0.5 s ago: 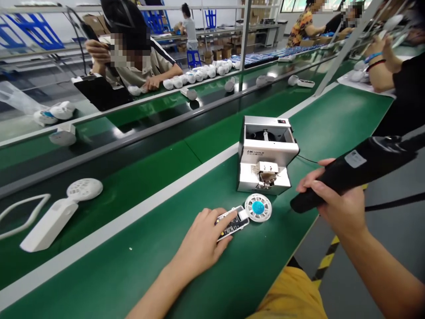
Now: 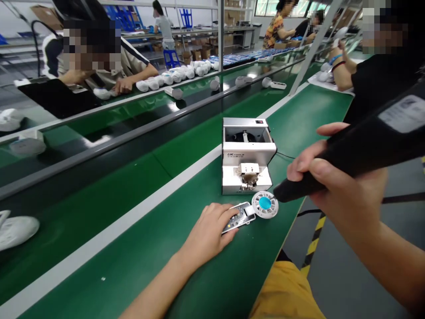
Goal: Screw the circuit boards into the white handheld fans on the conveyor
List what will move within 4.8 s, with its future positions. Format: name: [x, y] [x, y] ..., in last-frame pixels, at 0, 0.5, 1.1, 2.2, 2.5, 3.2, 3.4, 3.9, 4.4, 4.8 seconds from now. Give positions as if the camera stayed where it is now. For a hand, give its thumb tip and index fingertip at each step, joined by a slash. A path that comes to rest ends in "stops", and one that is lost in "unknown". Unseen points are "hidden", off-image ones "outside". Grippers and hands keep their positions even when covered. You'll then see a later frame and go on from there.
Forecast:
black electric screwdriver: [359, 146] [344, 127] [318, 158] [335, 137] [327, 179] [327, 164] [327, 160] [307, 161] [274, 169] [275, 168]
white handheld fan: [249, 213] [249, 211] [245, 215] [249, 211] [245, 213] [243, 216] [246, 213] [247, 215] [243, 219] [243, 219]
left hand: [234, 230]/[239, 214] [234, 228]/[240, 213] [236, 229]/[240, 213] [234, 228]/[239, 213] [235, 229]/[240, 213] [235, 232]/[237, 210] [227, 236]/[224, 212] [236, 232]/[232, 211] stops
right hand: [306, 163]/[324, 133] [272, 141]/[291, 130] [257, 180]/[272, 160] [276, 142]/[294, 131] [276, 185]/[291, 165] unknown

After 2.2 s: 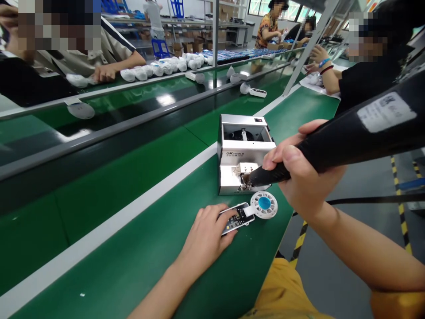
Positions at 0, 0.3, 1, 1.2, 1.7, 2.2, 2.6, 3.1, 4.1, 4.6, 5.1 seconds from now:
black electric screwdriver: [352, 137] [342, 181] [343, 166] [343, 162] [323, 162] [284, 170] [285, 169] [277, 166] [310, 208] [307, 233] [305, 203]
white handheld fan: [248, 213] [244, 214] [242, 217] [244, 214] [245, 217] [240, 221] [240, 221] [243, 220] [237, 221] [233, 224] [136, 194]
left hand: [231, 230]/[236, 214] [231, 230]/[237, 214] [232, 234]/[234, 211] [223, 238]/[220, 213] [232, 233]/[228, 212] [235, 234]/[228, 214] [234, 233]/[228, 212] [234, 234]/[228, 214] [232, 232]/[231, 214] [235, 231]/[234, 217] [102, 200]/[108, 207]
right hand: [286, 141]/[304, 130] [285, 188]/[301, 166] unknown

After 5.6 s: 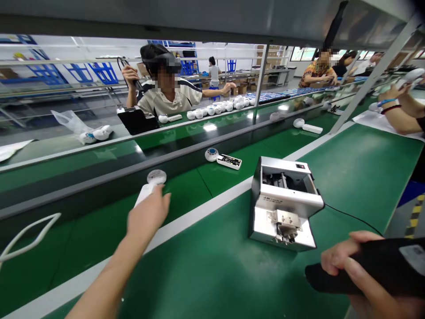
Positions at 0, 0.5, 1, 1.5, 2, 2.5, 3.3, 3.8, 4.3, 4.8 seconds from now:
black electric screwdriver: [372, 268] [369, 260] [366, 254] [363, 247] outside outside [351, 233] outside outside [415, 314]
white handheld fan: [151, 188] [119, 207] [119, 207] [119, 207] [119, 207] hidden hidden hidden hidden hidden
white handheld fan: [224, 159] [210, 161] [192, 173] [250, 312] [289, 280] [286, 279] [278, 279] [284, 277] [279, 279] [275, 277]
left hand: [170, 194]/[164, 189] [232, 164]/[225, 164] [202, 169]/[200, 169] [220, 290]/[227, 257] [261, 282]/[268, 252] [263, 285]/[263, 258] [264, 287]/[263, 259] stops

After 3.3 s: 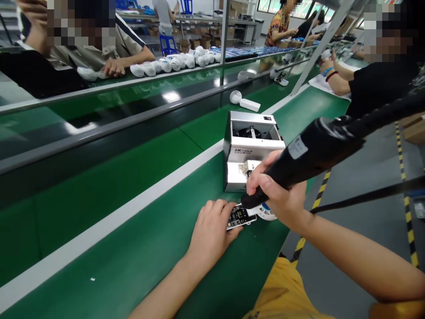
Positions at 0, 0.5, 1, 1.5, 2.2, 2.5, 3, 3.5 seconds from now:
black electric screwdriver: [305, 158] [372, 149] [352, 184] [343, 197] [332, 213] [364, 152] [329, 167] [278, 162]
left hand: [237, 226]/[235, 207] [236, 227]/[235, 207] [237, 227]/[236, 207] [237, 228]/[236, 208] [235, 229]/[236, 204] [226, 230]/[227, 211] [233, 228]/[231, 209] [235, 228]/[229, 208]
right hand: [256, 178]/[267, 166] [316, 149]/[344, 133] [292, 197]/[306, 177] unknown

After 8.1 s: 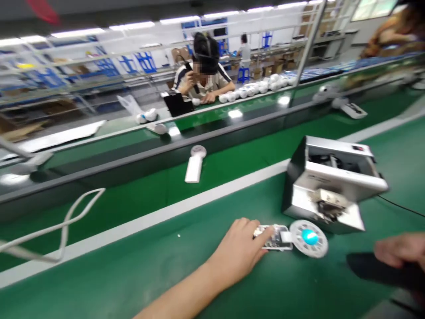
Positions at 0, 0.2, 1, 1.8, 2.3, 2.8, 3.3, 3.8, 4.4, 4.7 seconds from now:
black electric screwdriver: hidden hidden outside [419, 200] outside outside outside outside outside outside
white handheld fan: [290, 237] [302, 237] [311, 240] [308, 242] [312, 240] [305, 239] [304, 241] [303, 241] [320, 244] [308, 245]
left hand: [266, 250]/[273, 231] [277, 246]/[286, 229] [283, 246]/[292, 229] [287, 248]/[294, 229] [284, 247]/[292, 229] [286, 247]/[293, 229] [286, 249]/[292, 230] [288, 252]/[294, 230] [281, 248]/[284, 227] [283, 249]/[284, 228]

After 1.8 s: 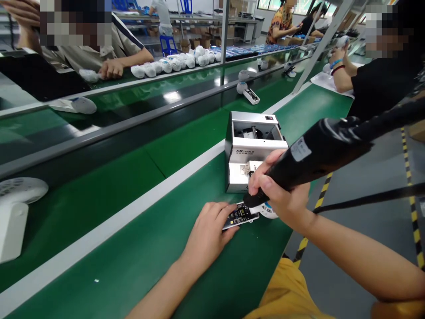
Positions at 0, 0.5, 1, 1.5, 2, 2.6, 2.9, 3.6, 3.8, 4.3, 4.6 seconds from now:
black electric screwdriver: [305, 159] [370, 148] [351, 186] [340, 194] [348, 176] [360, 150] [317, 171] [267, 162] [323, 161] [368, 149] [322, 201]
white handheld fan: [250, 213] [252, 210] [248, 211] [247, 213] [246, 214] [258, 210] [251, 215] [253, 214] [254, 213] [258, 209] [241, 214]
left hand: [235, 226]/[238, 207] [233, 226]/[236, 208] [235, 226]/[238, 208] [235, 227]/[237, 208] [237, 230]/[238, 208] [232, 228]/[231, 209] [233, 229]/[231, 210] [234, 227]/[229, 205] [233, 227]/[232, 207] [231, 226]/[233, 206] [231, 228]/[234, 210]
right hand: [256, 179]/[270, 164] [313, 149]/[344, 133] [291, 197]/[306, 176] [286, 207]/[303, 185] unknown

